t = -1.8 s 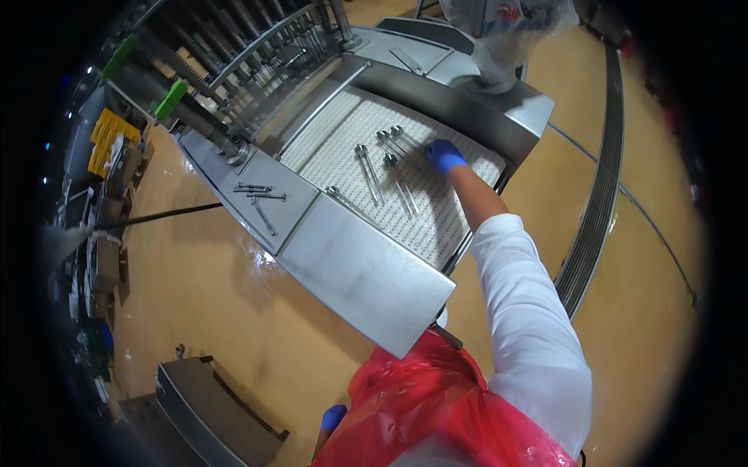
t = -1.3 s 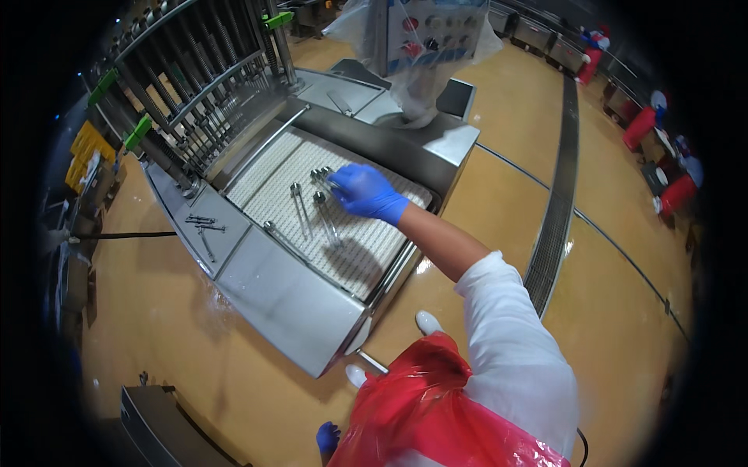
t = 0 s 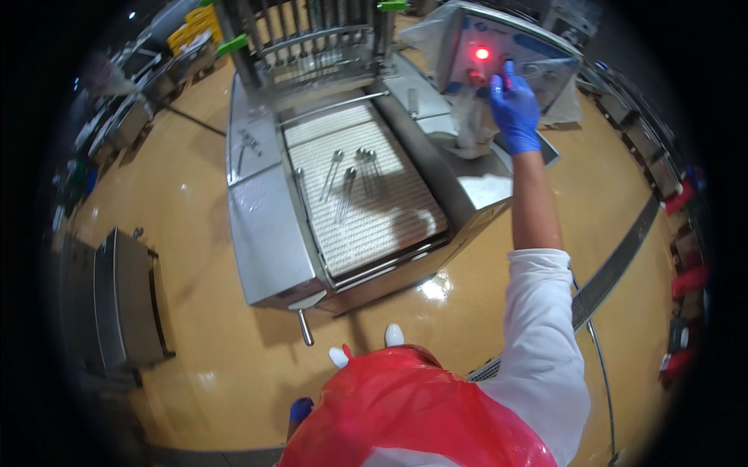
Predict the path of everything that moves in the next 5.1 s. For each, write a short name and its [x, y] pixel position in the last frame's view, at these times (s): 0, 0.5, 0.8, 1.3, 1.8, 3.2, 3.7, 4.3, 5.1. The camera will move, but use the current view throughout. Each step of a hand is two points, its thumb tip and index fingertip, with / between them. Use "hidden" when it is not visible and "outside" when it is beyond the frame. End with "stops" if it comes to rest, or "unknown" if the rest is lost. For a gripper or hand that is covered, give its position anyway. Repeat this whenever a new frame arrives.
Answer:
left hand: [314, 400]/[314, 401] [319, 406]/[320, 404] [330, 410]/[330, 409] [317, 400]/[314, 398] [319, 421]/[319, 423] [204, 276]/[205, 280] [207, 196]/[207, 199] [219, 91]/[222, 86] [237, 84]/[242, 80]
right hand: [496, 76]/[508, 62] [502, 107]/[523, 87] [501, 108]/[521, 87] [531, 119]/[536, 107] [468, 198]/[466, 192] [329, 249]/[355, 244] [260, 240]/[265, 256] [207, 129]/[209, 129] [238, 114]/[243, 108]

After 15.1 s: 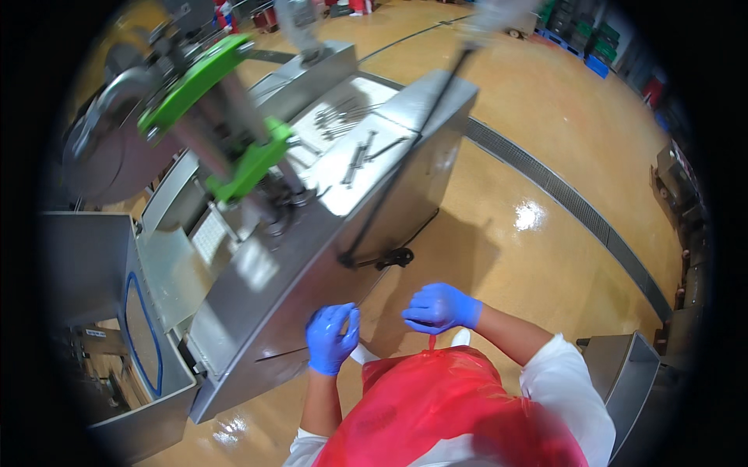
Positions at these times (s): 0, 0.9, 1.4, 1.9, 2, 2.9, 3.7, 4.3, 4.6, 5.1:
left hand: [353, 313]/[351, 308] [472, 140]/[472, 133] [442, 96]/[440, 88] [465, 100]/[462, 95] [459, 99]/[454, 94] [481, 81]/[477, 79] [479, 85]/[475, 83] [511, 128]/[512, 132] [508, 130]/[508, 134] [514, 123]/[514, 126]
right hand: [411, 321]/[412, 316] [536, 215]/[534, 213] [491, 119]/[488, 120] [374, 28]/[360, 22] [346, 19]/[332, 11] [310, 22]/[303, 16] [312, 8]/[312, 8] [317, 29]/[316, 37] [297, 14]/[304, 17] [301, 83]/[296, 88]

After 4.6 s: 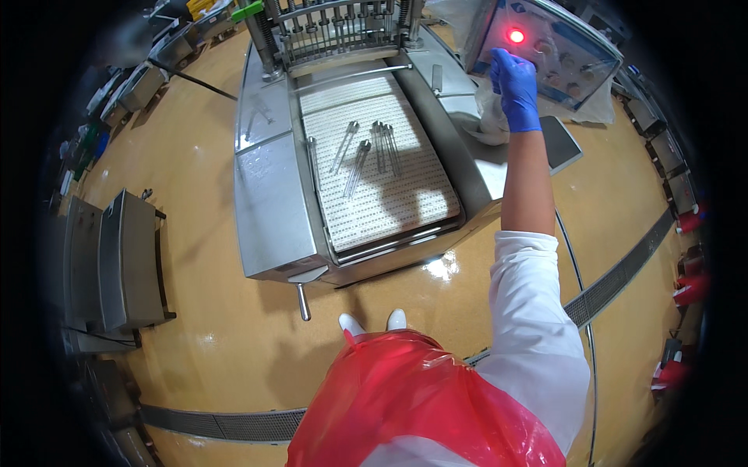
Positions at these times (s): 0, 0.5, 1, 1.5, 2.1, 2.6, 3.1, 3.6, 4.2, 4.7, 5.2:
flat metal wrench: [437, 78] [437, 78] [440, 55] [442, 30] [192, 165] [182, 151] [209, 69] [321, 17] [389, 21] [395, 29] [396, 29]
left hand: [320, 396]/[321, 395] [327, 415]/[328, 415] [377, 456]/[378, 457] [307, 420]/[312, 420] [199, 309]/[203, 309] [192, 291]/[194, 296] [201, 81]/[208, 81] [310, 20]/[316, 21] [381, 15]/[388, 18] [390, 22]/[397, 24] [390, 21]/[398, 25]
right hand: [493, 49]/[492, 64] [413, 96]/[423, 99] [435, 81]/[438, 81] [434, 47]/[435, 40] [194, 172]/[193, 165] [185, 151]/[190, 149] [201, 88]/[209, 74] [250, 76]/[257, 70] [259, 77]/[262, 77] stops

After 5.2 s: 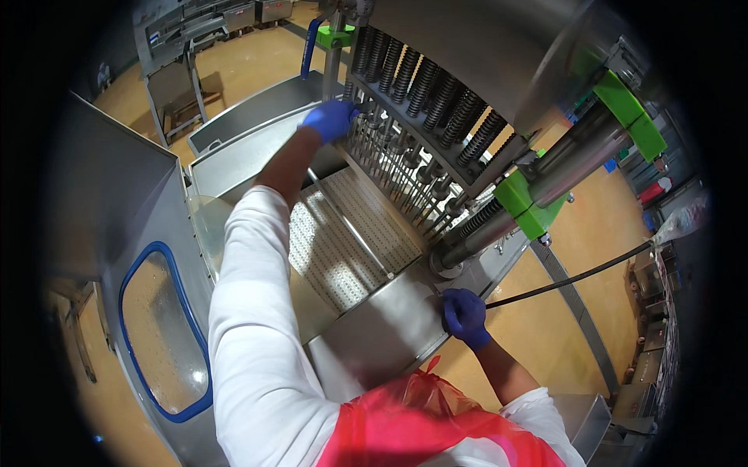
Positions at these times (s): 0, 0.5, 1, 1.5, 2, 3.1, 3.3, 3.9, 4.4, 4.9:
flat metal wrench: [360, 114] [358, 104] [357, 96] [354, 104] [359, 100] [350, 116] [344, 114] [358, 152] [379, 114] [365, 84]
left hand: [354, 113]/[351, 112] [352, 113]/[349, 108] [351, 108]/[348, 107] [355, 107]/[348, 106] [352, 106]/[348, 107] [341, 120]/[340, 117] [338, 124]/[334, 124] [375, 169]/[378, 171] [361, 210]/[352, 212] [356, 217]/[353, 208]
right hand: [448, 303]/[447, 295] [447, 304]/[446, 296] [447, 306]/[447, 298] [448, 308]/[447, 300] [448, 301]/[447, 293] [447, 305]/[446, 297] [449, 305]/[448, 297] [365, 194]/[367, 176] [382, 131]/[385, 127] [373, 120]/[377, 111]

